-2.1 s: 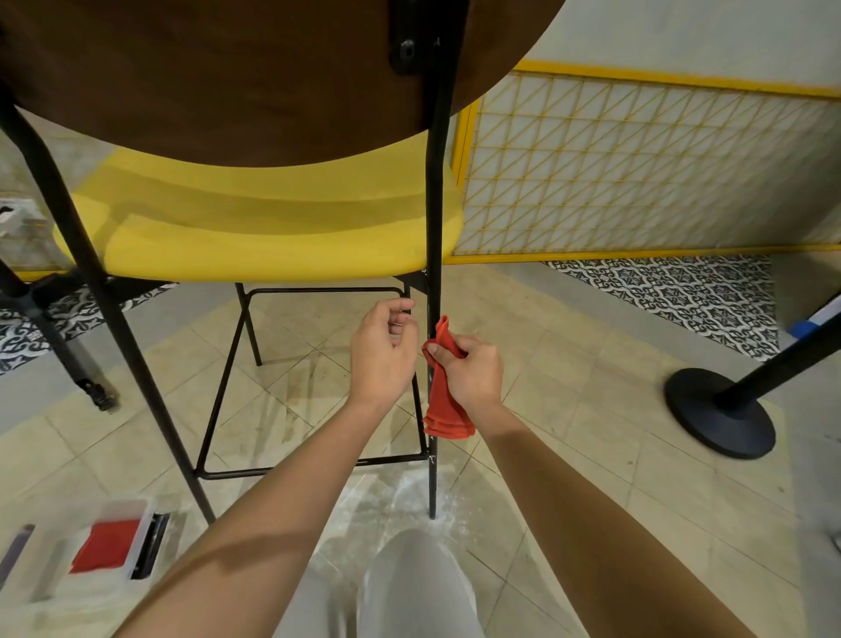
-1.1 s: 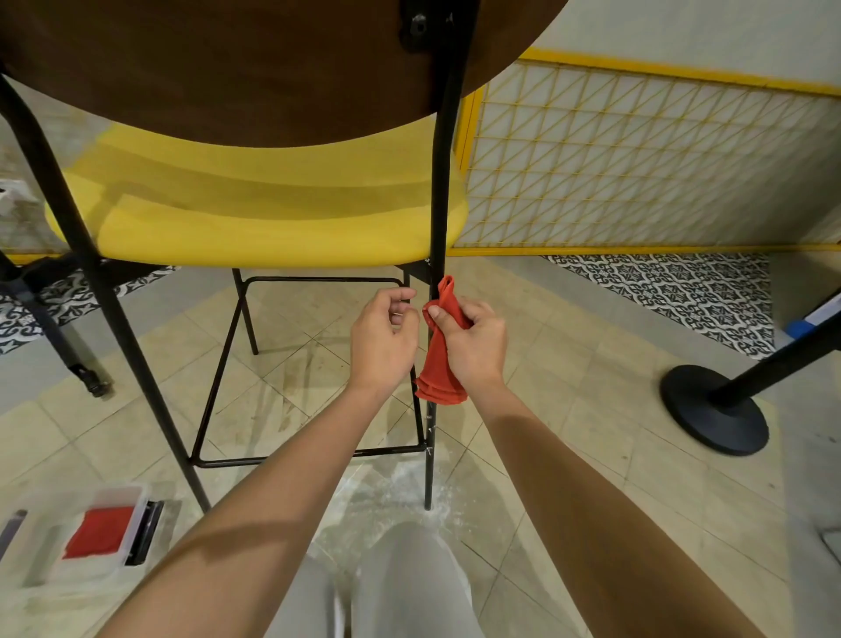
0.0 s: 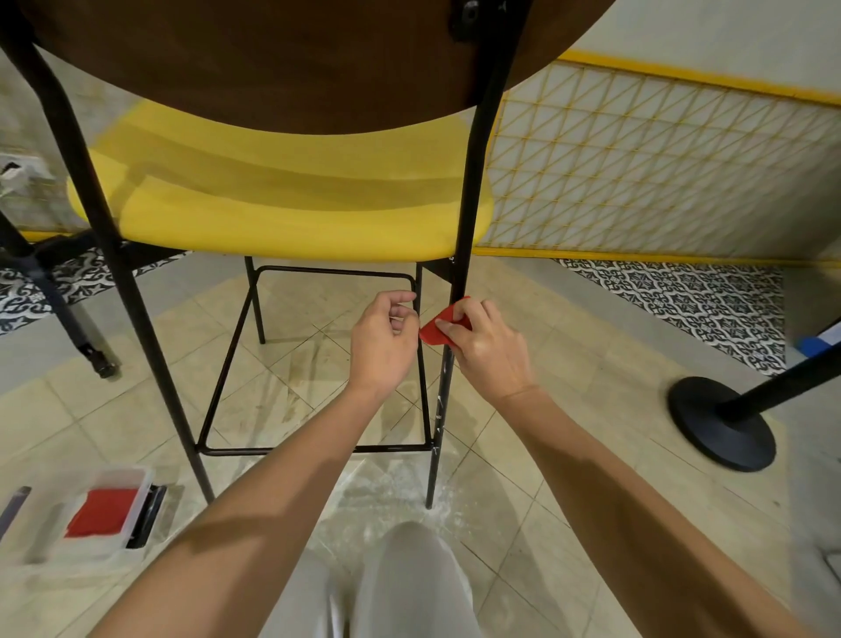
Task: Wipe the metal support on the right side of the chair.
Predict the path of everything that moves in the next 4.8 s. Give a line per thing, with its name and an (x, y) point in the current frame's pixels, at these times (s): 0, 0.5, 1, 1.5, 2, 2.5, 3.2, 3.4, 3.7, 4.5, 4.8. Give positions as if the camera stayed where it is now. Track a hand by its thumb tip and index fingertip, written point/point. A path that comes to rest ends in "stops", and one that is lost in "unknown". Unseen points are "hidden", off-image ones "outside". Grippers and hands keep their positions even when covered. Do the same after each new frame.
red cleaning cloth: (440, 329) (443, 279) (445, 296) (446, 305) (457, 331) (459, 373) (453, 353) (453, 375) (459, 381) (454, 419) (453, 379)
left hand: (406, 306)/(408, 291) (408, 298)/(410, 283) (399, 287)/(401, 270) (403, 293)/(407, 276) (418, 301)/(421, 284) (423, 319)/(426, 304) (424, 316)/(427, 302) (422, 322)/(426, 307) (421, 328)/(426, 316) (425, 358)/(429, 345) (423, 354)/(429, 341)
right hand: (450, 341)/(444, 323) (444, 286)/(447, 271) (446, 304)/(450, 280) (447, 309)/(451, 293) (458, 284)/(465, 276) (470, 329)/(461, 327) (450, 318)/(457, 302) (450, 339)/(452, 328) (461, 341)/(457, 328) (450, 381)/(443, 383) (454, 343)/(446, 342)

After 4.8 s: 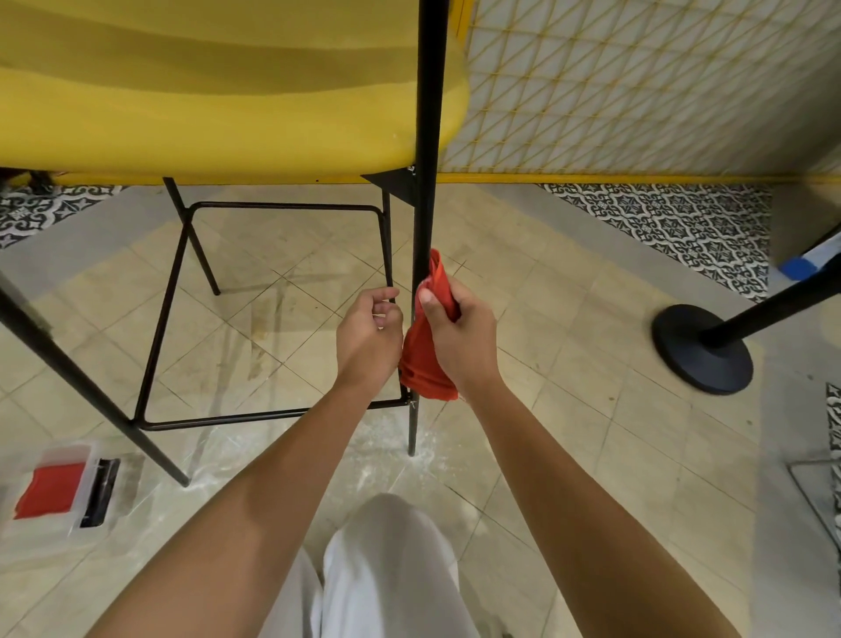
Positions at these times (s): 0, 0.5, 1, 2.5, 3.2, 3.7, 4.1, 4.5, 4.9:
red cleaning cloth: (427, 332) (414, 340) (417, 335) (430, 375) (428, 337) (427, 406) (389, 391) (400, 347) (411, 347)
left hand: (389, 301)/(396, 286) (375, 311)/(383, 293) (375, 304)/(385, 287) (395, 305)/(406, 295) (393, 307)/(404, 300) (435, 358)/(419, 361) (390, 362)/(376, 349) (375, 325)/(349, 308) (397, 326)/(393, 309)
right hand: (426, 287)/(416, 286) (414, 303)/(412, 304) (418, 294)/(416, 284) (426, 341)/(417, 330) (424, 304)/(417, 293) (419, 375)/(423, 346) (433, 369)/(443, 331) (447, 332)/(443, 317) (447, 332)/(438, 324)

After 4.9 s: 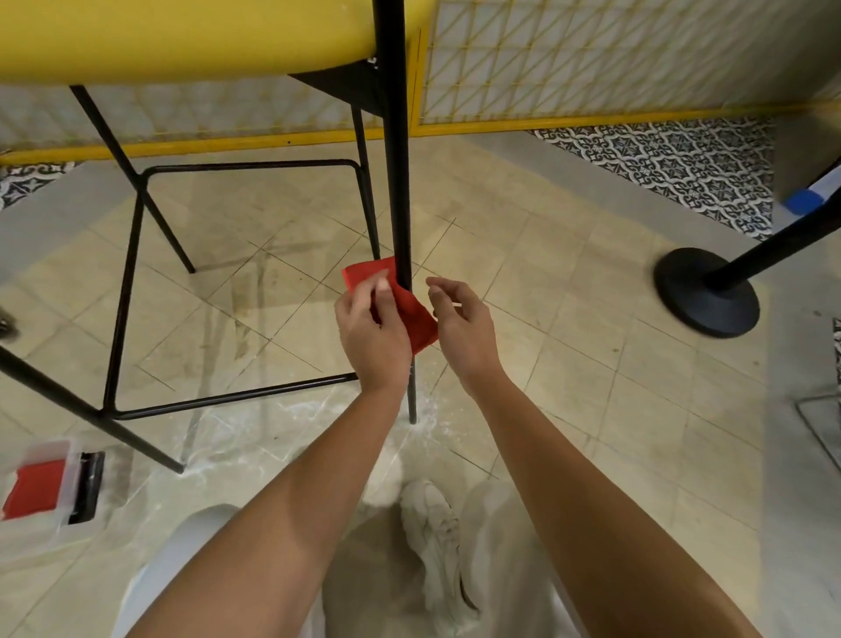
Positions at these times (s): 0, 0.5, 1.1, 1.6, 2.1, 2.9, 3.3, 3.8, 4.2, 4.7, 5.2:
red cleaning cloth: (397, 305) (410, 354) (409, 328) (410, 343) (389, 369) (393, 358) (396, 369) (390, 353) (405, 358) (392, 353) (412, 368)
left hand: (378, 282)/(373, 264) (404, 337)/(399, 312) (406, 313)/(393, 285) (409, 329)/(394, 303) (389, 348)/(386, 325) (400, 366)/(393, 346) (404, 370)/(397, 356) (383, 324)/(383, 319) (390, 321)/(403, 309) (381, 329)/(390, 314) (395, 336)/(404, 323)
right hand: (436, 285)/(425, 278) (439, 288)/(413, 291) (447, 289)/(413, 291) (441, 298)/(406, 309) (446, 299)/(420, 317) (447, 303)/(422, 322) (442, 307)/(416, 327) (452, 305)/(424, 322) (463, 298)/(430, 308) (466, 314)/(432, 320) (454, 319)/(423, 326)

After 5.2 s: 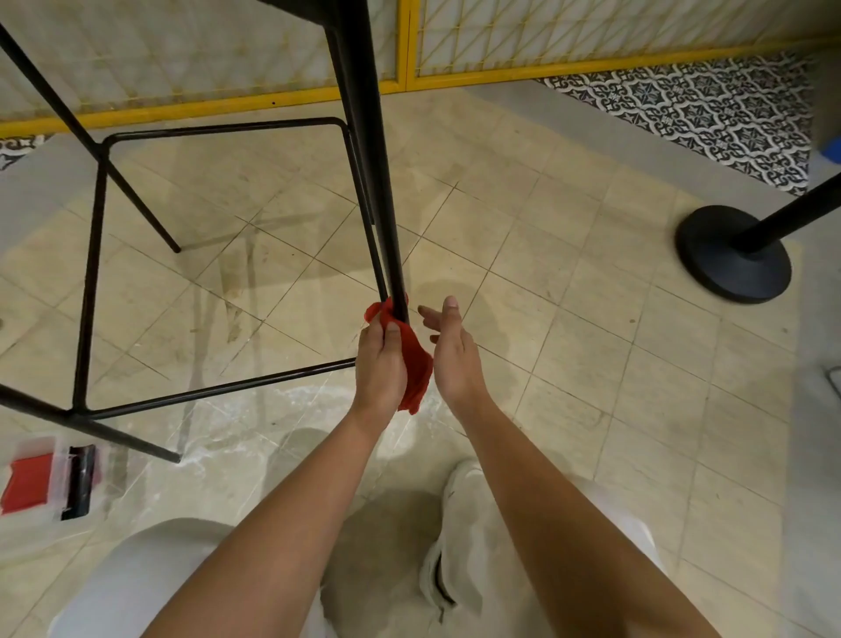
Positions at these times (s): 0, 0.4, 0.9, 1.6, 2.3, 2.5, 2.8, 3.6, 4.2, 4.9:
red cleaning cloth: (409, 354) (400, 362) (416, 380) (413, 373) (407, 368) (410, 362) (407, 385) (415, 368) (411, 374) (420, 361)
left hand: (388, 319)/(398, 303) (399, 338)/(398, 322) (421, 394)/(382, 319) (381, 350)/(384, 315) (382, 346)/(385, 317) (380, 348)/(385, 319) (379, 344)/(381, 315) (392, 368)/(398, 350) (402, 381)/(395, 355) (402, 370)/(418, 366)
right hand: (453, 299)/(420, 306) (431, 312)/(400, 326) (421, 364)/(445, 343) (406, 364)/(426, 346) (393, 349)/(413, 349) (398, 344)/(415, 342) (413, 360)/(415, 365) (403, 354)/(412, 351) (420, 357)/(414, 351) (424, 352)/(406, 353)

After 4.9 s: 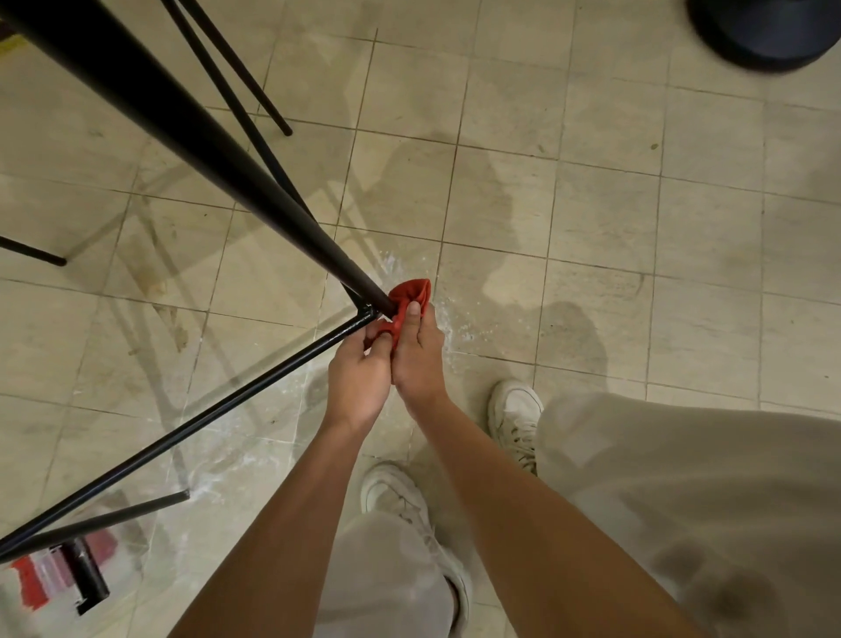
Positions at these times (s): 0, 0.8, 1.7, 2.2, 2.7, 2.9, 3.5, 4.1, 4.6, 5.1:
red cleaning cloth: (406, 308) (406, 347) (414, 336) (415, 346) (426, 372) (404, 368) (412, 350) (414, 348) (414, 349) (417, 373)
left hand: (386, 329)/(405, 318) (384, 321)/(384, 315) (394, 313)/(396, 305) (411, 337)/(401, 325) (414, 361)/(416, 356) (386, 360)/(378, 354) (398, 332)/(384, 313) (418, 338)/(414, 319) (414, 338)/(408, 322) (403, 347)/(400, 344)
right hand: (407, 294)/(385, 302) (419, 320)/(414, 320) (424, 306)/(411, 321) (421, 311)/(410, 324) (465, 284)/(414, 313) (489, 278)/(441, 301) (453, 280)/(410, 301) (457, 298)/(418, 312) (449, 296)/(411, 315) (461, 298)/(408, 319)

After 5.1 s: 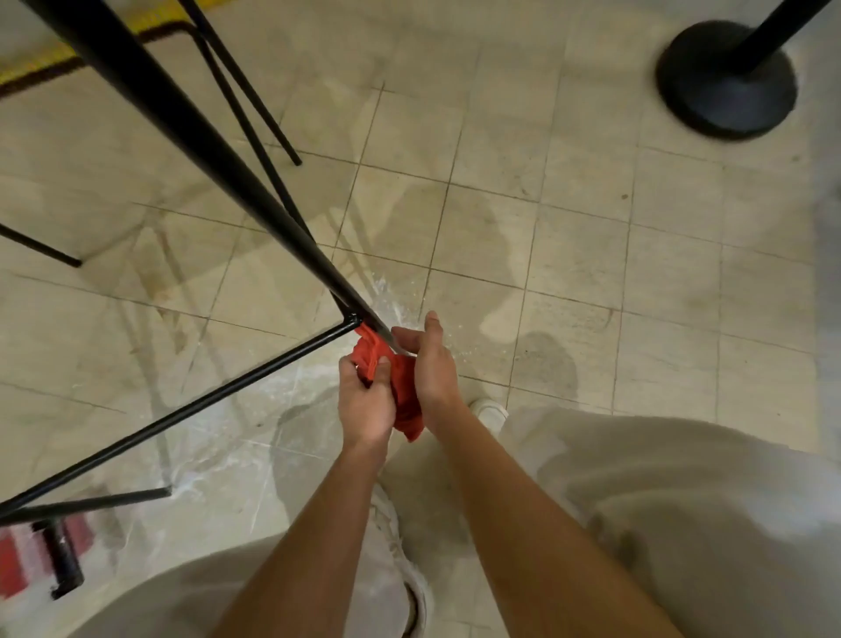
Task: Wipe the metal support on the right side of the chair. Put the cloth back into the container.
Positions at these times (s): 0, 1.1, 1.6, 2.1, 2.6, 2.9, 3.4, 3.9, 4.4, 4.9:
red cleaning cloth: (392, 379) (365, 350) (349, 361) (348, 331) (251, 373) (179, 404) (222, 423) (103, 495) outside outside
left hand: (381, 355)/(378, 352) (350, 314)/(341, 315) (348, 329)/(343, 342) (337, 335)/(340, 307) (230, 387)/(224, 367) (156, 421)/(150, 408) (197, 391)/(193, 388) (38, 464)/(88, 446) outside outside
right hand: (434, 314)/(387, 331) (429, 288)/(381, 308) (401, 283)/(347, 308) (384, 306)/(357, 332) (307, 334)/(316, 333) (264, 344)/(276, 347) (247, 348)/(269, 348) (67, 487)/(112, 430) outside outside

